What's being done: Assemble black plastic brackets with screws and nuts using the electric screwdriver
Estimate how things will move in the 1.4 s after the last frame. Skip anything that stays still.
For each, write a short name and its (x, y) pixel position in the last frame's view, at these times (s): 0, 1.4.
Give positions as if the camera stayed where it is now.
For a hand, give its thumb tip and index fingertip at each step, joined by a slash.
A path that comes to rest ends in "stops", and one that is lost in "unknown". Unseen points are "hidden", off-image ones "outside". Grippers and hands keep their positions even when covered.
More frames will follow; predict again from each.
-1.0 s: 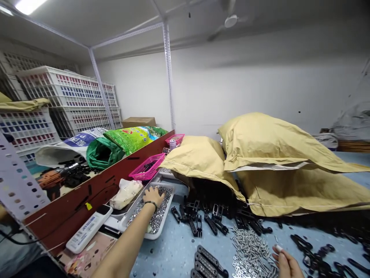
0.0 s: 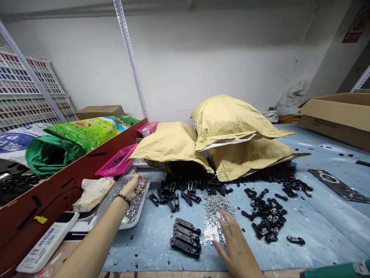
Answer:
handful of silver nuts: (139, 185) (195, 203)
left hand: (147, 174)/(148, 175) (198, 190)/(201, 195)
right hand: (216, 235)/(217, 215) (194, 223)/(188, 216)

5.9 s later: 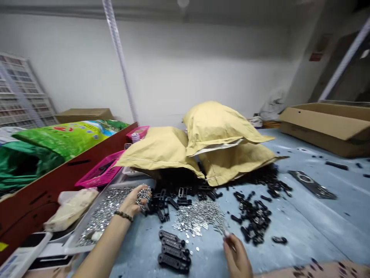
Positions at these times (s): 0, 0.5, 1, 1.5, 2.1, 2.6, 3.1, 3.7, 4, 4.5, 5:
handful of silver nuts: (143, 197) (209, 194) (212, 208) (194, 218) hidden hidden hidden hidden hidden hidden hidden
long black plastic bracket: hidden hidden hidden hidden hidden (183, 200) (177, 220) (172, 228) (174, 226) (166, 222) (180, 241)
short black plastic link: hidden hidden hidden hidden hidden hidden (235, 220) (184, 225) (182, 223) (175, 221) (188, 245)
left hand: (146, 182)/(150, 183) (215, 193)/(213, 191) (217, 190)/(214, 189) (170, 186)/(170, 185) (174, 255)/(178, 236) (150, 222)/(153, 229) (182, 215)/(183, 219) (180, 233)/(182, 223) (181, 229)/(179, 233) (170, 222)/(168, 227) (182, 236)/(190, 238)
right hand: (228, 243)/(226, 235) (219, 196)/(213, 191) (224, 197)/(219, 190) (217, 215)/(216, 205) (201, 224)/(197, 220) (187, 203)/(184, 200) (234, 216)/(231, 214) (189, 226)/(186, 224) (184, 224)/(178, 224) (189, 240)/(188, 245) (195, 246)/(189, 246)

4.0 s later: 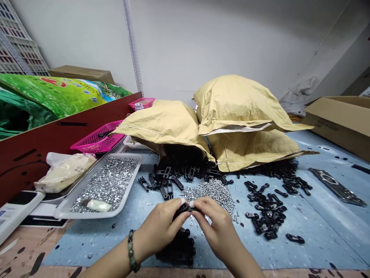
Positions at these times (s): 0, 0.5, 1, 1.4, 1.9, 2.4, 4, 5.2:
long black plastic bracket: (182, 209) (170, 202) (183, 222) (178, 222) (172, 222) (173, 223) (172, 222) (179, 224)
short black plastic link: (192, 208) (180, 202) (192, 228) hidden hidden hidden hidden hidden
left hand: (190, 214)/(187, 218) (174, 202)/(171, 207) (186, 218)/(194, 221) (181, 217)/(187, 220) (175, 224)/(181, 221) (175, 225)/(180, 221) (203, 232)/(216, 232) (177, 228)/(178, 234)
right hand: (194, 210)/(187, 209) (192, 222)/(192, 227) (199, 230)/(193, 229) (189, 226)/(182, 222) (182, 227)/(180, 236) (188, 229)/(184, 231) (222, 205)/(221, 199) (191, 225)/(186, 232)

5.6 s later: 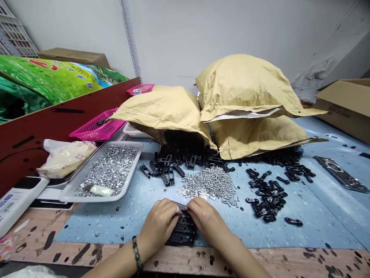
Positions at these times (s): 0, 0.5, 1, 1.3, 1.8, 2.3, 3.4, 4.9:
short black plastic link: hidden (191, 203) (190, 212) stops
left hand: (177, 211)/(178, 217) (174, 204)/(181, 197) (178, 201)/(184, 203) (176, 202)/(183, 204) (175, 209)/(175, 214) (177, 211)/(180, 215) (217, 179)/(217, 178) (181, 221)/(183, 228)
right hand: (191, 209)/(187, 212) (196, 207)/(192, 205) (196, 212)/(191, 213) (200, 209)/(193, 210) (201, 206)/(194, 206) (211, 210)/(205, 210) (222, 181)/(218, 181) (188, 230)/(186, 237)

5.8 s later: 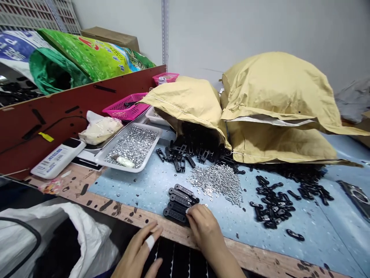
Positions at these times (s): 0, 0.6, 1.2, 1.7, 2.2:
green electric screwdriver: outside outside hidden hidden (327, 262)
right hand: (191, 213)/(187, 215) (231, 198)/(227, 201) (191, 220)/(188, 226) (226, 241)/(224, 231) (298, 235)/(318, 219)

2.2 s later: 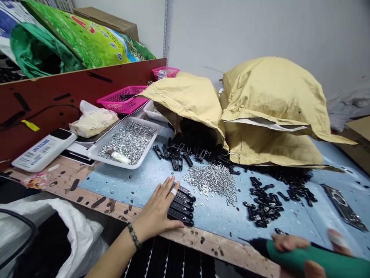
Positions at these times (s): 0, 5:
left hand: (185, 224)/(179, 183) (180, 205)/(184, 191)

